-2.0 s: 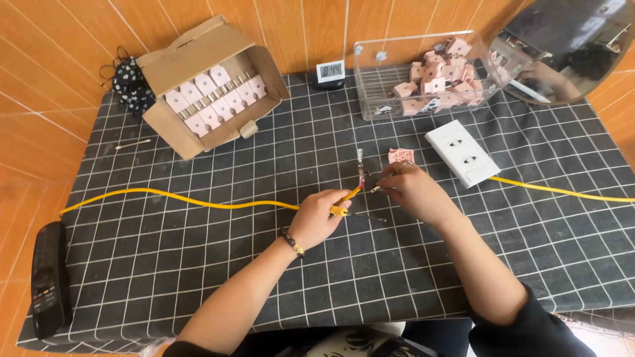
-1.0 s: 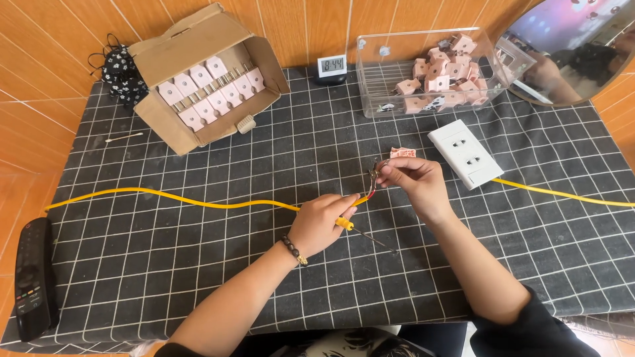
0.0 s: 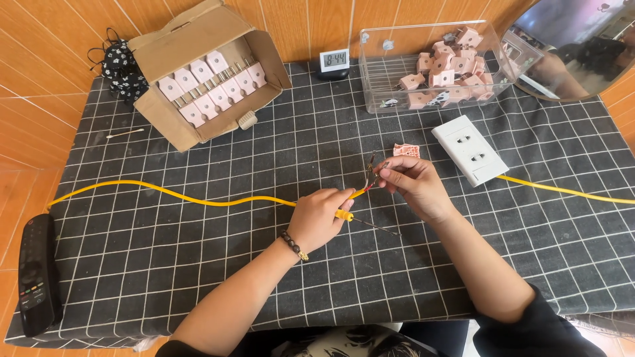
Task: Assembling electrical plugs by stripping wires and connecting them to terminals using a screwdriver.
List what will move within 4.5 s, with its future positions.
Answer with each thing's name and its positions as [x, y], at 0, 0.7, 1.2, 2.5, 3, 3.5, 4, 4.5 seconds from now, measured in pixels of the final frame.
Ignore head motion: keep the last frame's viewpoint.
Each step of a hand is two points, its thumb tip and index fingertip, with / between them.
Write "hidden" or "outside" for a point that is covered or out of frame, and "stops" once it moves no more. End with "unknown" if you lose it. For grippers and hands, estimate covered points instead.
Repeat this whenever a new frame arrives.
yellow-handled screwdriver: [352, 218] [353, 217] [338, 208] [347, 226] [347, 229] [347, 221] [344, 214] [314, 189]
left hand: [349, 206]/[354, 191] [350, 207]/[353, 191] [335, 189]/[341, 178] [348, 206]/[354, 194] [347, 207]/[356, 195] [345, 202]/[351, 189] [340, 200]/[345, 187] [330, 189]/[325, 158]

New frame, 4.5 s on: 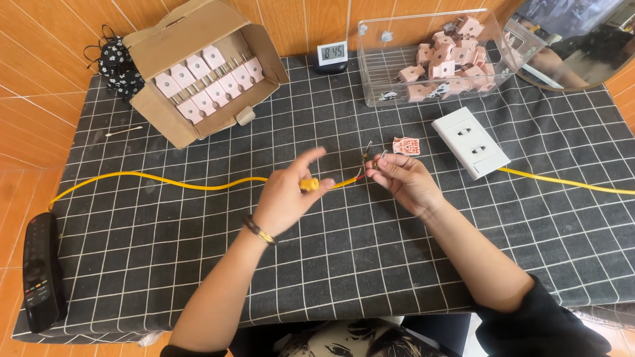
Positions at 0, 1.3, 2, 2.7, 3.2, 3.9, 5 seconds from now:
yellow-handled screwdriver: [312, 184] [316, 175] [322, 170] [323, 173] [325, 175] [313, 161] [303, 166]
metal plug prong: [378, 161] [374, 165] [373, 166] [371, 166] [372, 165] [367, 166] [363, 153]
left hand: [328, 184]/[322, 153] [310, 164]/[312, 175] [313, 174]/[321, 175] [314, 175]/[320, 182] [321, 177]/[326, 170] [313, 169]/[313, 161] [339, 187]/[344, 181]
right hand: [380, 160]/[374, 157] [376, 166]/[371, 162] [374, 167]/[371, 162] [372, 167]/[369, 164] [374, 168]/[370, 164] [369, 170]/[364, 165] [393, 154]/[397, 148]

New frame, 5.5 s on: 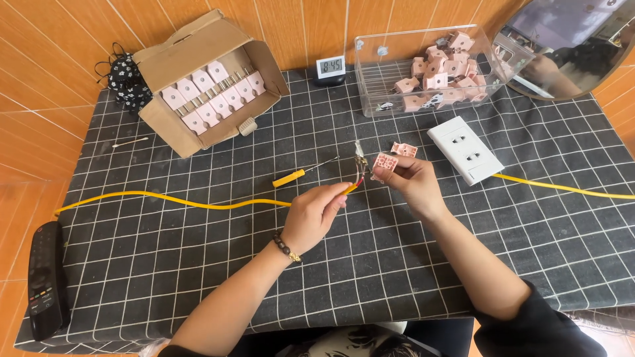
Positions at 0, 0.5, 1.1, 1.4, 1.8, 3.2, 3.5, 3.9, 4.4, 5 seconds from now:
yellow cable with stripped end: [208, 206] [209, 209] [209, 212] [210, 219] [211, 211] [209, 223] [210, 224] [213, 228] [214, 227] [220, 227]
metal plug prong: [361, 158] [379, 162] [379, 165] [381, 163] [377, 171] [351, 195] [352, 195] [354, 196] [356, 192] [359, 188]
pink plug shell half (base): [385, 164] [374, 172] [374, 173] [374, 176] [370, 179] [348, 208] [348, 208] [350, 209] [354, 205] [356, 201]
pink plug shell half (cover): [404, 150] [404, 150] [404, 150] [404, 150] [404, 150] [404, 150] [404, 150] [404, 150] [404, 150] [365, 151]
left hand: [343, 197]/[349, 186] [346, 200]/[358, 190] [341, 201]/[358, 190] [347, 203]/[360, 194] [353, 206]/[356, 202] [345, 189]/[345, 184] [343, 186]/[347, 183] [346, 187]/[344, 185] [390, 156]/[393, 149] [365, 155]/[368, 147]
right hand: [374, 169]/[375, 162] [370, 179]/[362, 162] [369, 176]/[362, 166] [377, 167]/[364, 163] [368, 172]/[358, 171] [337, 203]/[330, 209] [336, 206]/[330, 214] [335, 208]/[332, 213] [342, 198]/[337, 207] [344, 196]/[338, 202]

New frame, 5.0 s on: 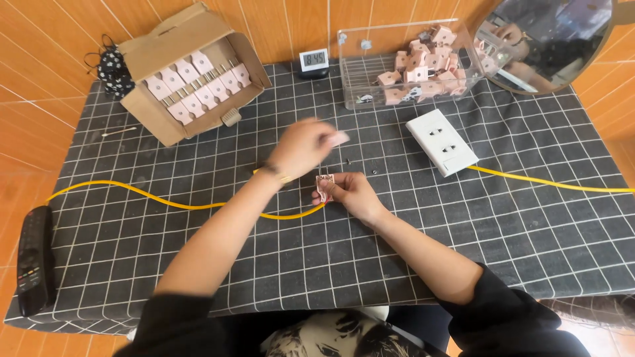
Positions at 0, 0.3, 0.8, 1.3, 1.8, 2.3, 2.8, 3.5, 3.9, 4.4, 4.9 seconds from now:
yellow cable with stripped end: [192, 207] [188, 205] [183, 199] [185, 198] [186, 196] [184, 190] [183, 194] [179, 197] [182, 197] [182, 199] [182, 204]
pink plug shell half (base): [325, 185] [326, 184] [325, 181] [329, 185] [331, 178] [322, 175] [322, 179] [316, 174] [317, 178] [318, 177] [326, 187]
pink plug shell half (cover): [337, 139] [300, 175] [310, 159] [324, 177] [328, 175] [319, 172] [319, 178] [314, 171] [315, 176] [314, 175] [322, 186]
small screw: [347, 161] [347, 161] [347, 161] [347, 161] [347, 161] [347, 161] [345, 159] [316, 179] hidden hidden hidden
left hand: [336, 142]/[340, 135] [303, 179]/[302, 159] [307, 176]/[310, 154] [319, 188]/[328, 170] [321, 195]/[331, 173] [317, 173]/[315, 167] [316, 171]/[316, 167] [316, 170]/[315, 169] [310, 166]/[313, 166] [313, 166]/[314, 165] [319, 175]/[323, 175]
right hand: [314, 180]/[309, 187] [315, 177]/[310, 181] [314, 173]/[308, 179] [316, 176]/[311, 179] [316, 180]/[313, 174] [316, 187]/[319, 172] [348, 162]/[346, 158] [317, 180]/[316, 177] [351, 168]/[350, 161] [378, 173]/[380, 170] [325, 185]/[323, 176]

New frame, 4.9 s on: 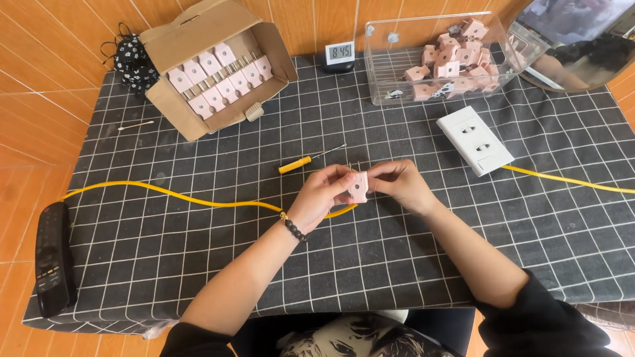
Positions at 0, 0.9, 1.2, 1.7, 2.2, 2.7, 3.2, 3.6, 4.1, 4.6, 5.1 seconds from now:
yellow cable with stripped end: [213, 204] [216, 201] [221, 194] [224, 181] [225, 177] [221, 177] stops
yellow-handled screwdriver: [311, 159] [311, 159] [311, 157] [331, 148] [345, 165] [347, 163] [340, 162] [341, 165] [342, 161] [339, 162] [337, 164]
pink plug shell half (base): [361, 187] [361, 180] [380, 160] [390, 142] [389, 143] [386, 148] [383, 150] stops
pink plug shell half (cover): [357, 186] [356, 179] [377, 160] [388, 142] [385, 143] [381, 148] [377, 150] stops
left hand: [357, 175]/[358, 175] [356, 175]/[356, 168] [306, 165]/[309, 148] [325, 156]/[321, 147] [343, 172]/[339, 164] [348, 175]/[343, 149] [332, 169]/[341, 167] [337, 167]/[336, 154] [338, 167]/[342, 158] [334, 164]/[334, 152] [333, 166]/[333, 160]
right hand: [359, 185]/[357, 175] [349, 195]/[354, 182] [369, 169]/[376, 171] [379, 150]/[382, 147] [377, 150]/[381, 147] [372, 157]/[383, 154] stops

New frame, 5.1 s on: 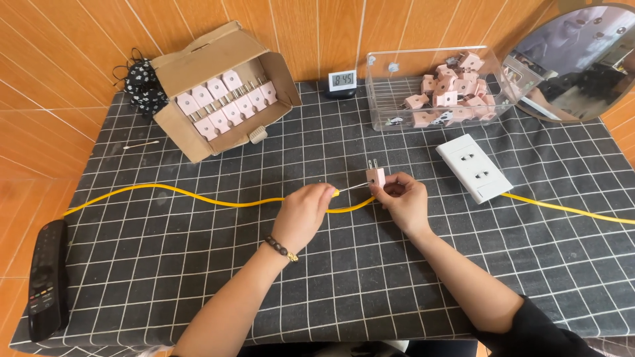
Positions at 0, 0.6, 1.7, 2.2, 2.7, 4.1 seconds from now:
yellow cable with stripped end: [218, 202] [219, 203] [223, 206] [217, 210] [210, 216] [202, 218]
yellow-handled screwdriver: [336, 191] [340, 192] [338, 187] [306, 179] stops
pink plug shell half (base): [380, 178] [380, 178] [382, 174] [375, 174] [365, 210] [349, 197]
pink plug shell half (cover): [374, 178] [375, 177] [376, 175] [369, 174] [361, 208] [347, 195]
white power socket with yellow cord: [474, 168] [474, 168] [474, 168] [474, 168] [474, 168] [369, 208]
left hand: [333, 193]/[333, 187] [335, 198]/[343, 188] [330, 193]/[341, 185] [365, 236]/[373, 231] [358, 219]/[362, 192] [356, 205]/[351, 190]
right hand: [369, 187]/[378, 182] [370, 188]/[378, 183] [372, 184]/[381, 176] [380, 178]/[370, 169] [369, 199]/[358, 216] [369, 240]/[367, 187]

